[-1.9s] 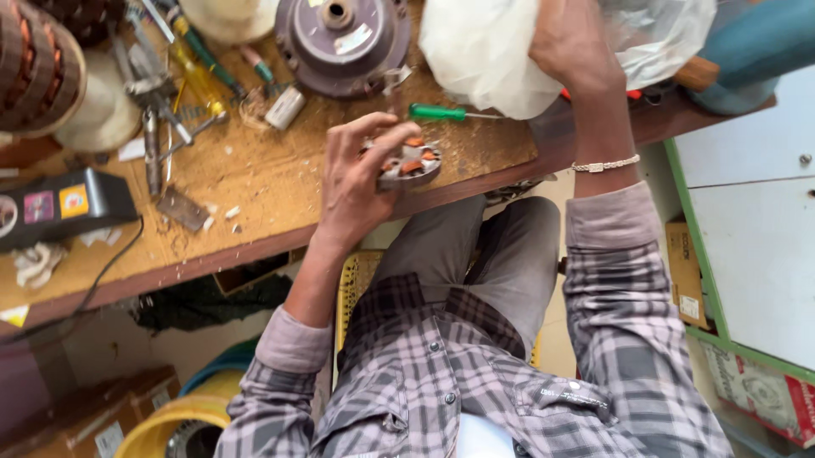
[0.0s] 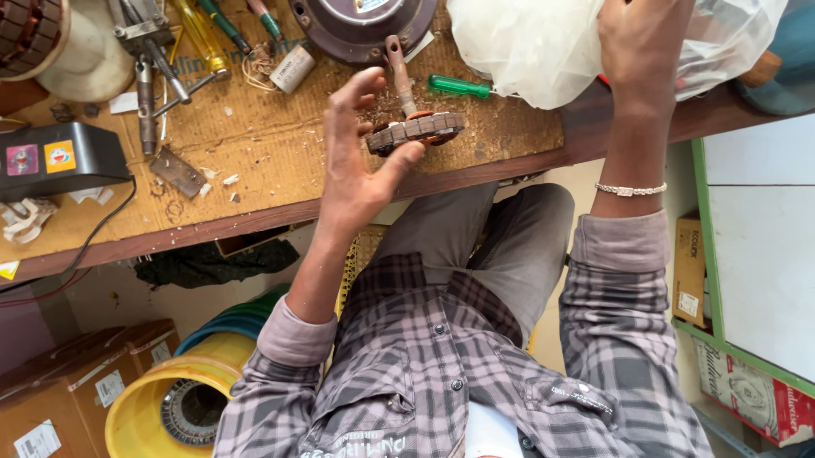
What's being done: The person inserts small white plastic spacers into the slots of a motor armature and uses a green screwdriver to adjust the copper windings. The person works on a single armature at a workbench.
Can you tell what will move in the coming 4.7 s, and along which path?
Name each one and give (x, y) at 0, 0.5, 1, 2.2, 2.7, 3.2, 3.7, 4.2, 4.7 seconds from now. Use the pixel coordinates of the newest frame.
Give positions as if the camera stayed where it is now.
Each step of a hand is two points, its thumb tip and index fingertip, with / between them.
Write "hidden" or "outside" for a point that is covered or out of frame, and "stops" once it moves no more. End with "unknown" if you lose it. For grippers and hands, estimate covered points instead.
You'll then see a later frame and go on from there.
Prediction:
small white plastic spacer: hidden (688, 93) (462, 191) (435, 209) (423, 203) (438, 196) (436, 219) (428, 212) (432, 210)
left hand: (423, 149)/(368, 76) (409, 190)/(402, 171) (462, 198)/(457, 199) (428, 212)/(426, 205) (424, 206)/(421, 191) (427, 202)/(432, 192) (429, 222)/(430, 215) (428, 216)/(422, 211) (430, 221)/(425, 207)

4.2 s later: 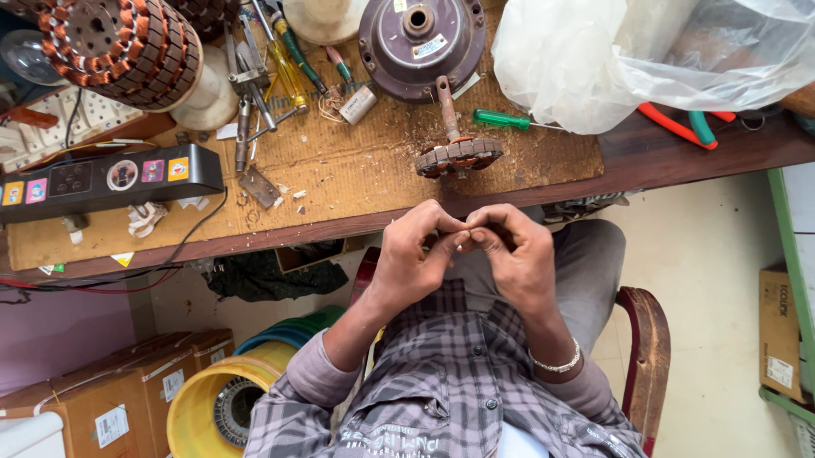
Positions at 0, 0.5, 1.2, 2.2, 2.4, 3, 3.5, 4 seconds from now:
small white plastic spacer: (466, 233) (470, 231) (472, 255) (535, 173) (495, 166) (489, 173) (481, 167) (473, 165)
left hand: (465, 235)/(460, 230) (467, 238)/(463, 225) (467, 258)/(463, 256) (474, 193)/(464, 138) (474, 171)/(467, 126) (479, 170)/(483, 141) (475, 168)/(482, 140) (471, 167)/(478, 140)
right hand: (472, 231)/(473, 223) (470, 230)/(474, 218) (471, 241)/(468, 238) (536, 161)/(544, 158) (500, 164)/(510, 156) (503, 172)/(496, 167) (498, 168)/(488, 162) (497, 182)/(475, 165)

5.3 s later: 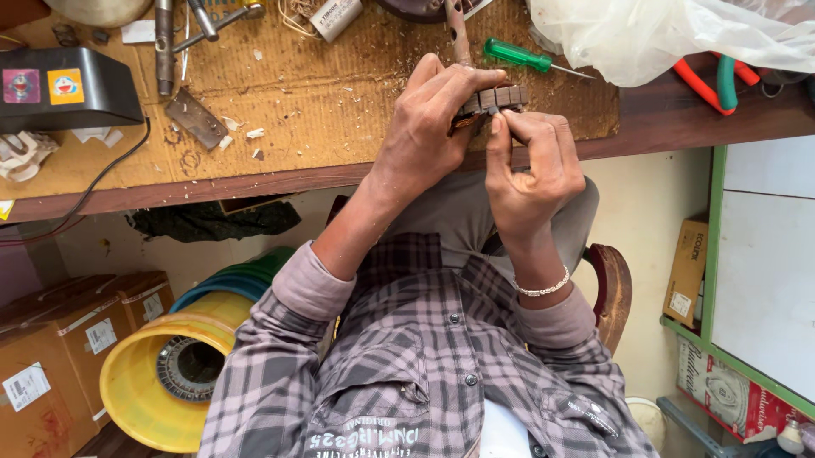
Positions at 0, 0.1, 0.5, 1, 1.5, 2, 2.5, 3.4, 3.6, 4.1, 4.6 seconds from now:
motor armature with copper windings: (485, 102) (485, 102) (480, 101) (472, 104) (461, 105) (470, 105) (464, 103) (472, 106) (472, 103) (473, 108) (480, 107)
small white plastic spacer: (494, 112) (493, 112) (480, 113) (465, 115) (450, 115) hidden hidden hidden hidden hidden hidden
green-handled screwdriver: (535, 61) (535, 61) (535, 61) (535, 61) (535, 61) (535, 61) (535, 61) (535, 61) (535, 61) (535, 61) (607, 102)
left hand: (482, 113)/(499, 71) (480, 112)/(499, 71) (479, 113)/(492, 73) (478, 131)/(486, 65) (464, 123)/(463, 81) (452, 125)/(472, 83) (451, 122)/(470, 87) (470, 120)/(455, 93) (468, 113)/(458, 87) (471, 120)/(457, 85) (481, 129)/(475, 75)
right hand: (500, 115)/(508, 118) (501, 116)/(507, 118) (488, 113)/(498, 116) (491, 116)/(503, 74) (475, 117)/(493, 75) (483, 118)/(497, 78) (481, 114)/(495, 76) (492, 113)/(503, 74) (492, 110)/(501, 71) (550, 108)/(561, 91) (603, 105)/(614, 83)

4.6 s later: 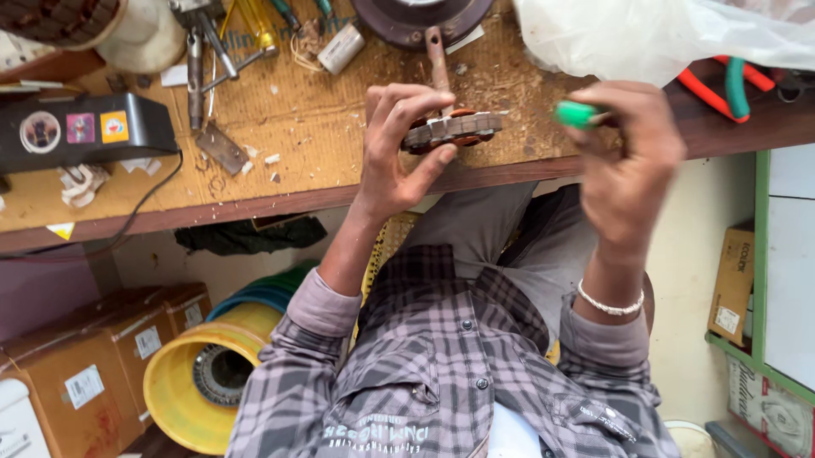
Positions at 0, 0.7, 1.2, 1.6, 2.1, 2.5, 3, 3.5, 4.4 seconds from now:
motor armature with copper windings: (453, 129) (447, 130) (449, 127) (444, 133) (446, 131) (445, 133) (453, 152) (456, 167) (459, 160)
green-handled screwdriver: (583, 116) (532, 125) (501, 149) (505, 143) (518, 128) (508, 148) (518, 180) (552, 182) (520, 174)
left hand: (457, 148)/(444, 100) (459, 157)/(457, 107) (464, 149)/(460, 97) (466, 152)/(459, 101) (464, 151)/(457, 102) (464, 154)/(459, 104) (471, 173)/(466, 124) (474, 193)/(473, 137) (477, 185)/(479, 138)
right hand: (569, 120)/(577, 99) (519, 137)/(614, 95) (477, 155)/(513, 128) (491, 146)/(526, 117) (506, 136)/(534, 102) (496, 151)/(527, 124) (511, 187)/(540, 169) (543, 186)/(574, 161) (511, 167)/(541, 153)

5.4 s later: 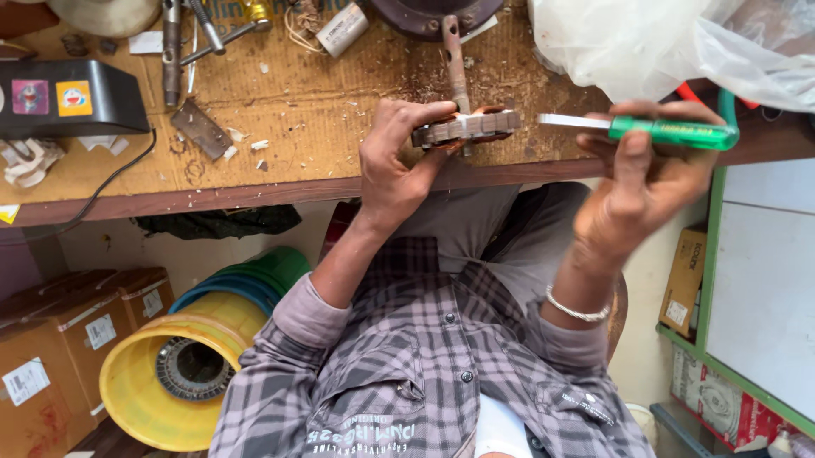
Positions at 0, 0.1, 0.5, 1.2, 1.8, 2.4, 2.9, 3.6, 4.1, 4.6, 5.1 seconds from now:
motor armature with copper windings: (466, 129) (460, 133) (442, 135) (453, 133) (447, 139) (444, 140) (440, 133) (438, 135) (441, 134) (443, 132) (437, 128)
green-handled screwdriver: (637, 129) (627, 144) (559, 121) (542, 178) (567, 185) (504, 214) (499, 226) (491, 205) (491, 199) (511, 168) (557, 179)
left hand: (454, 147)/(449, 103) (452, 147)/(452, 104) (448, 143)/(452, 81) (457, 144)/(460, 100) (445, 148)/(409, 102) (439, 150)/(384, 96) (430, 145)/(370, 95) (431, 144)/(358, 94) (435, 145)/(357, 97) (436, 145)/(360, 93) (429, 141)/(384, 92)
right hand: (623, 125)/(651, 108) (606, 134)/(634, 120) (532, 124)/(558, 102) (538, 188)/(566, 166) (570, 197)/(592, 173) (489, 224)/(523, 213) (484, 239)/(522, 230) (477, 214)/(512, 205) (480, 209)/(515, 200) (507, 181)/(537, 158) (560, 194)/(578, 172)

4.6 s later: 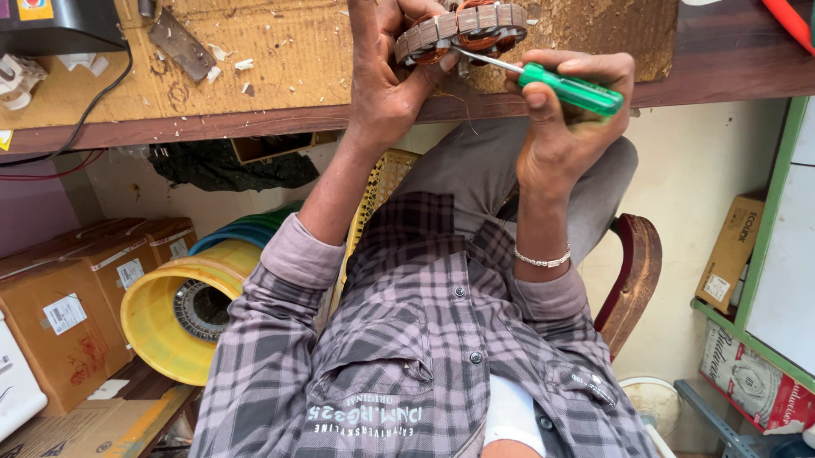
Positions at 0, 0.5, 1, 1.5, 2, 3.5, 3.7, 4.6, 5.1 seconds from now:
motor armature with copper windings: (461, 32) (455, 32) (473, 81) (491, 104) (503, 127) (486, 128) (486, 132) (489, 139) (485, 142)
green-handled screwdriver: (541, 78) (598, 93) (762, 126) (713, 183) (642, 176) (738, 184) (744, 190) (667, 210) (636, 218)
left hand: (453, 55)/outside (447, 52)/outside (458, 66)/outside (475, 95)/outside (486, 124)/(419, 7) (480, 126)/(406, 12) (482, 131)/(404, 17) (487, 150)/(414, 33) (487, 155)/(415, 34)
right hand: (535, 91)/(575, 66) (600, 110)/(626, 85) (777, 154)/(782, 122) (721, 210)/(757, 167) (629, 196)/(702, 161) (770, 216)/(762, 173) (778, 223)/(775, 172) (644, 232)/(697, 190) (619, 238)/(673, 211)

